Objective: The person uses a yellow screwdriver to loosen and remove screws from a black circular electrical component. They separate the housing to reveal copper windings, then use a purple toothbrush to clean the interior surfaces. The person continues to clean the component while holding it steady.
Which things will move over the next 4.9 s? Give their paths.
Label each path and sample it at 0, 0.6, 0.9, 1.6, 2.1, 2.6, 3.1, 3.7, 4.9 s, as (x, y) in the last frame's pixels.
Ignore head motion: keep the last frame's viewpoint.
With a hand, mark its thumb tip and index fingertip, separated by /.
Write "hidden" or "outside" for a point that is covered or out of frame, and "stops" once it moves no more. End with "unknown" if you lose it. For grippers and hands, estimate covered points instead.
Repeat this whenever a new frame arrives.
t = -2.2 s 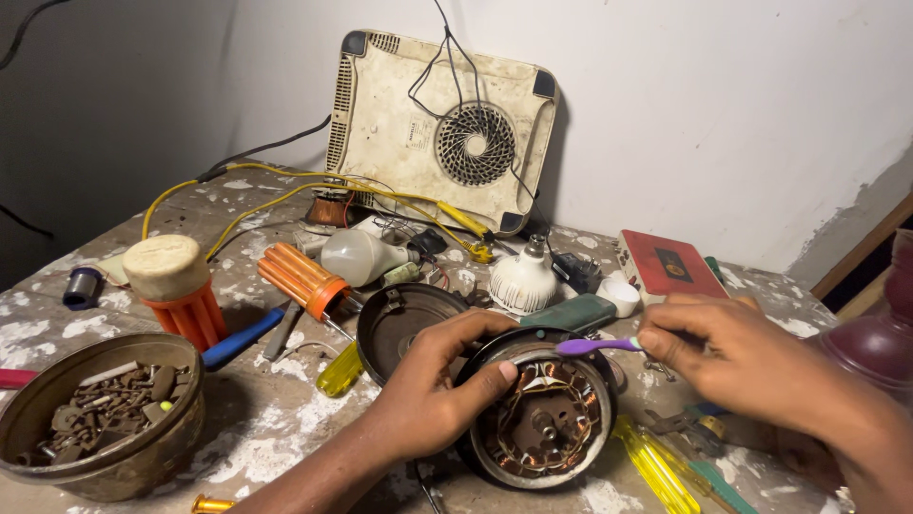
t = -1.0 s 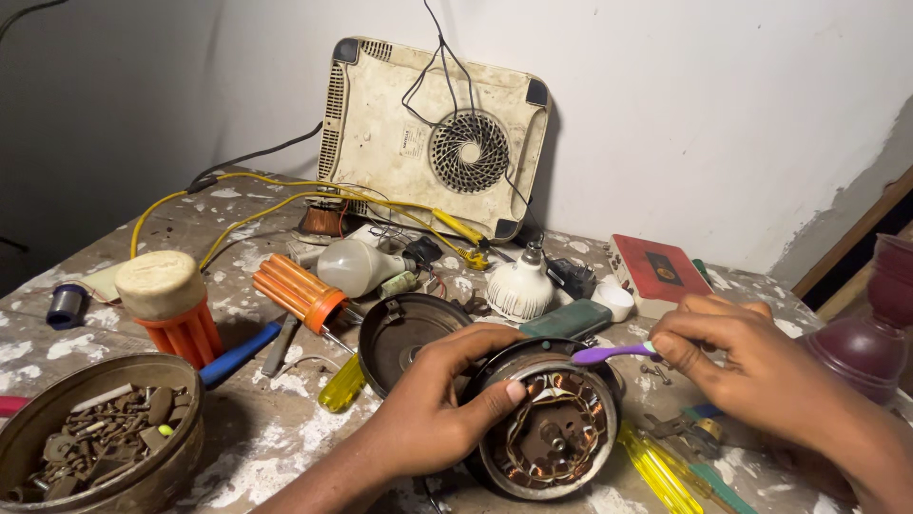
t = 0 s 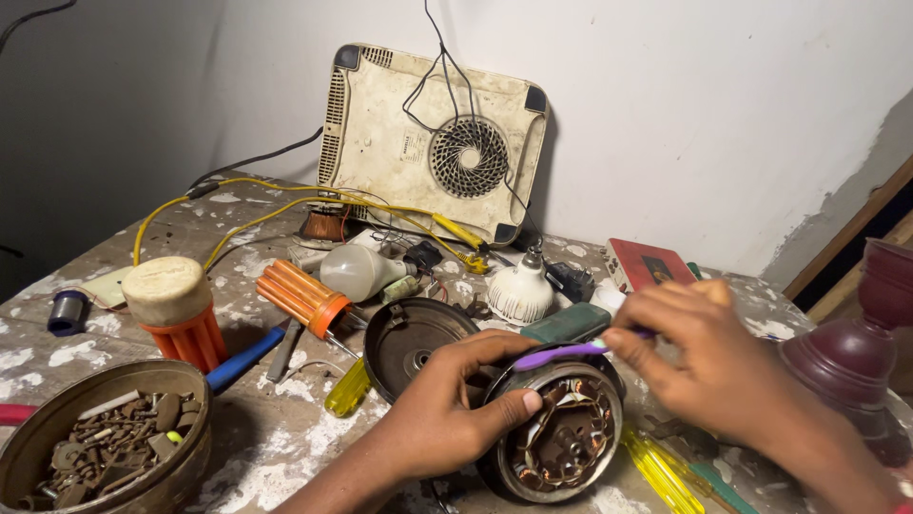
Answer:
purple toothbrush: (582, 350) (578, 354) (608, 346) (620, 352) (583, 366) (636, 362) (672, 372) (663, 377) (696, 387)
black round motor with copper windings: (555, 425) (558, 425) (560, 425) (565, 427) (576, 429) (577, 429) (577, 429) (588, 428) (597, 431)
right hand: (612, 347)/(625, 343) (608, 350)/(620, 345) (625, 344)/(645, 342) (638, 352)/(661, 347) (619, 364)/(637, 360) (670, 363)/(681, 361) (706, 376)/(717, 379) (693, 384)/(711, 388) (718, 395)/(731, 395)

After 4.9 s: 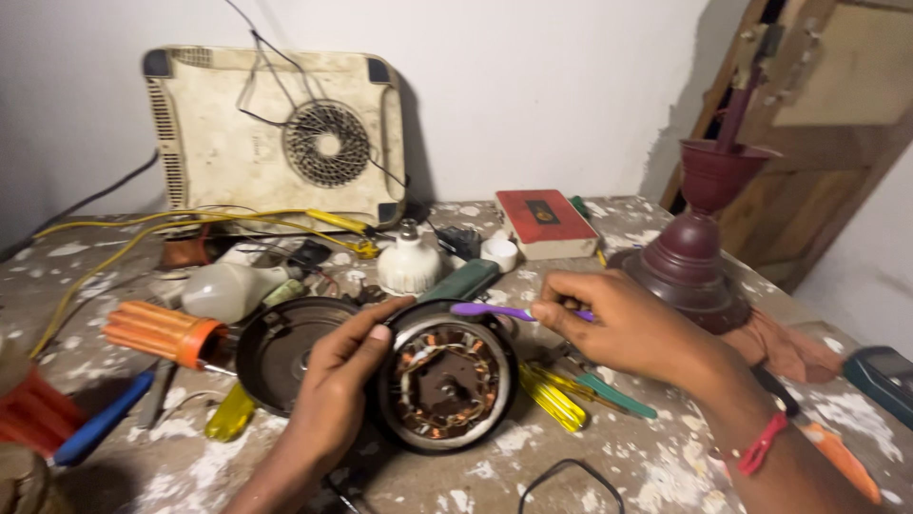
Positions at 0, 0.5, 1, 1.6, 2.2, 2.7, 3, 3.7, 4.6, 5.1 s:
purple toothbrush: (519, 313) (474, 324) (464, 334) (494, 334) (499, 333) (494, 317) (536, 296) (493, 313) (531, 291) (532, 297)
black round motor with copper windings: (445, 378) (442, 386) (453, 382) (461, 380) stops
left hand: (385, 328)/(410, 307) (374, 323)/(402, 326) (396, 301)/(413, 331) (405, 298)/(421, 330) (415, 298)/(433, 321) (410, 299)/(423, 329) stops
right hand: (533, 315)/(551, 311) (486, 332)/(504, 322) (480, 338)/(506, 328) (513, 340)/(535, 328) (516, 335)/(544, 320) (513, 322)/(546, 306) (548, 298)/(582, 290) (503, 318)/(536, 311) (538, 290)/(564, 294) (545, 297)/(570, 300)

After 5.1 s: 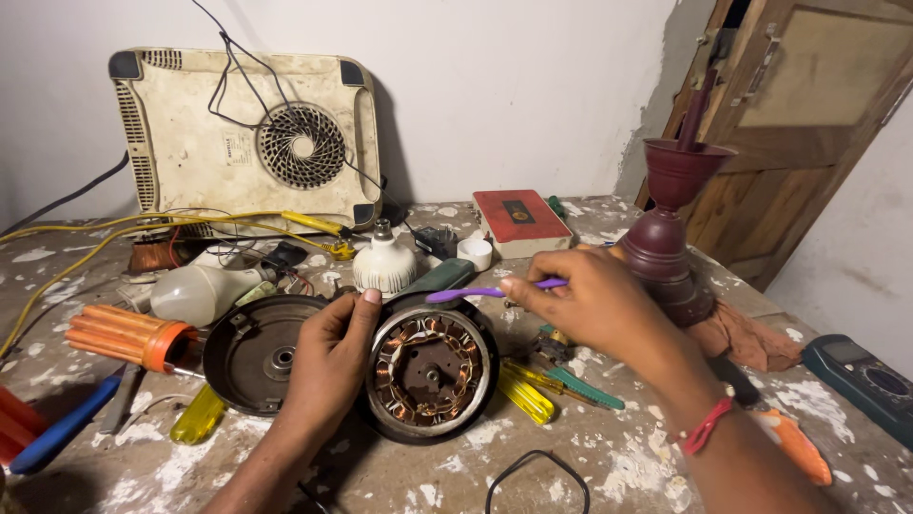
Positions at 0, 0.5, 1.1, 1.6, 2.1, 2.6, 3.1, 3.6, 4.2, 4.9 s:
purple toothbrush: (494, 291) (499, 297) (494, 302) (485, 300) (475, 284) (509, 288) (493, 291) (440, 287) (441, 282) (433, 291)
right hand: (505, 290)/(531, 294) (510, 301)/(538, 319) (514, 305)/(550, 328) (503, 304)/(524, 321) (488, 288)/(517, 283) (515, 291)/(543, 290) (503, 294)/(527, 301) (451, 287)/(472, 279) (457, 283)/(477, 272) (445, 294)/(466, 275)

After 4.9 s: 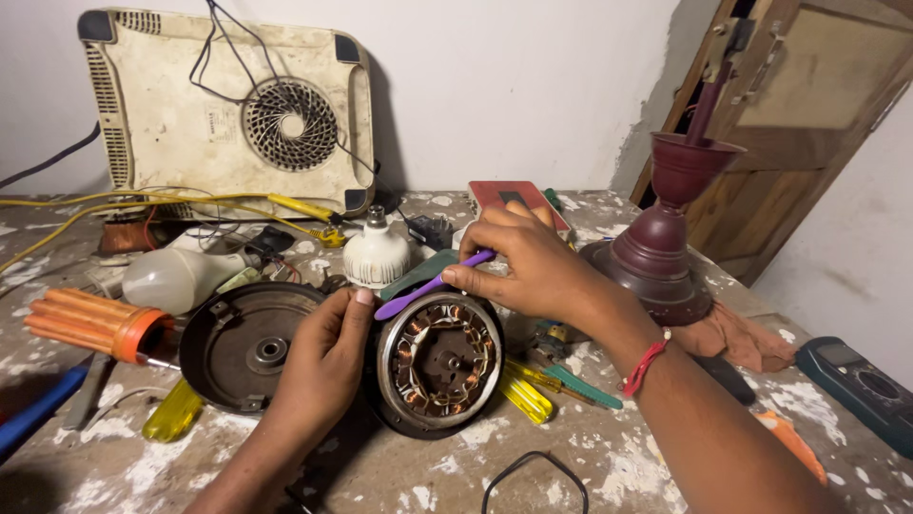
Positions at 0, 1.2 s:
purple toothbrush: (434, 284) (430, 318)
left hand: (367, 297)/(384, 319) (346, 361)/(362, 349)
right hand: (447, 287)/(470, 268) (446, 322)/(474, 286)

